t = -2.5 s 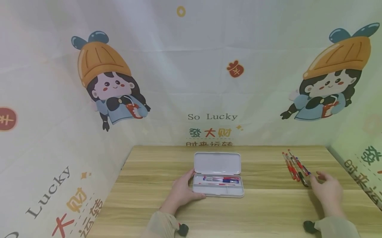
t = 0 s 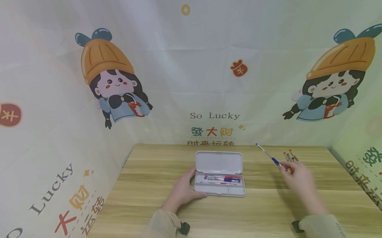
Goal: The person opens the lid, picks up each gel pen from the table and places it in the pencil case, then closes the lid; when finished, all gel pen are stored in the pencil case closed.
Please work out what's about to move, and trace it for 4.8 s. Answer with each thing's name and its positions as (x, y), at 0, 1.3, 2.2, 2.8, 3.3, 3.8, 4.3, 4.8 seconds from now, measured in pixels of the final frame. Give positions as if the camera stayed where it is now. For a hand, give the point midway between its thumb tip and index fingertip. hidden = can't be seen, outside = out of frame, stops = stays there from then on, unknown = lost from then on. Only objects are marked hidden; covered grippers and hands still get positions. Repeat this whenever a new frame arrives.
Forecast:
blue gel pen: (272, 158) (224, 170) (218, 181) stops
right hand: (269, 163) (228, 171) (223, 177) (223, 176) (237, 164) (255, 159) (273, 158) (289, 160)

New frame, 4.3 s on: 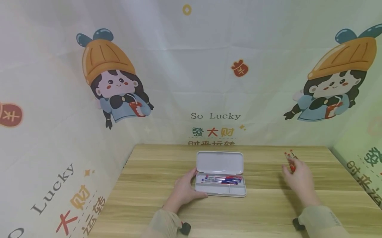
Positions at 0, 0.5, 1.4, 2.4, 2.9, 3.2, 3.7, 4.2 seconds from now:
red gel pen: (300, 163) (300, 163) (299, 163) (295, 158) (265, 152) (251, 153) (230, 163) (222, 172)
right hand: (274, 159) (290, 160) (294, 165) (289, 162) (261, 155) (249, 155) (231, 163) (226, 170)

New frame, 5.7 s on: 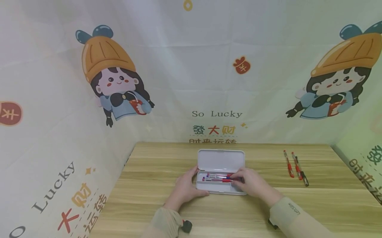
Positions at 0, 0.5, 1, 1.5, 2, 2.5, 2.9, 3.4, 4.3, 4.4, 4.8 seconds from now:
black gel pen: (301, 171) (301, 171) (301, 171) (301, 171) (301, 171) (301, 171) (301, 170) (302, 170) (291, 163) (287, 161) (263, 158)
right hand: (224, 176) (235, 161) (250, 155) (266, 156) (283, 159) (293, 165) (295, 171) (294, 173) (284, 166) (279, 164) (259, 161)

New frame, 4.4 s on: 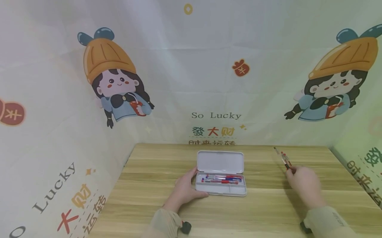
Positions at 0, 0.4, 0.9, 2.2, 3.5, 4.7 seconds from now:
black gel pen: (285, 163) (262, 159) (240, 163) (219, 178) stops
right hand: (278, 166) (258, 162) (240, 165) (221, 174) (232, 163) (276, 160)

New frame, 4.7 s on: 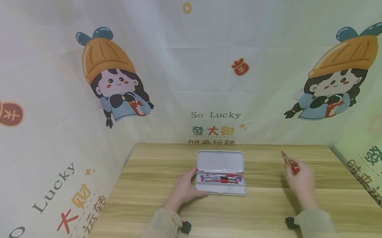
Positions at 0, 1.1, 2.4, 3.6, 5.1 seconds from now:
red gel pen: (292, 166) (293, 167) (283, 158) (221, 168) (219, 175)
right hand: (276, 159) (288, 170) (281, 163) (228, 166) (228, 166)

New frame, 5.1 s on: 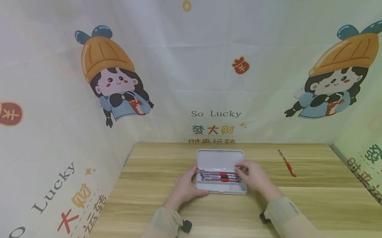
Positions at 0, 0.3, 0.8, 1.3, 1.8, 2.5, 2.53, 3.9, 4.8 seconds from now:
red gel pen: (287, 163) (287, 163) (287, 163) (287, 163) (287, 163) (287, 163) (288, 163) (252, 154) (222, 169)
right hand: (228, 165) (237, 160) (254, 156) (272, 158) (279, 162) (281, 167) (281, 167) (250, 158) (227, 169)

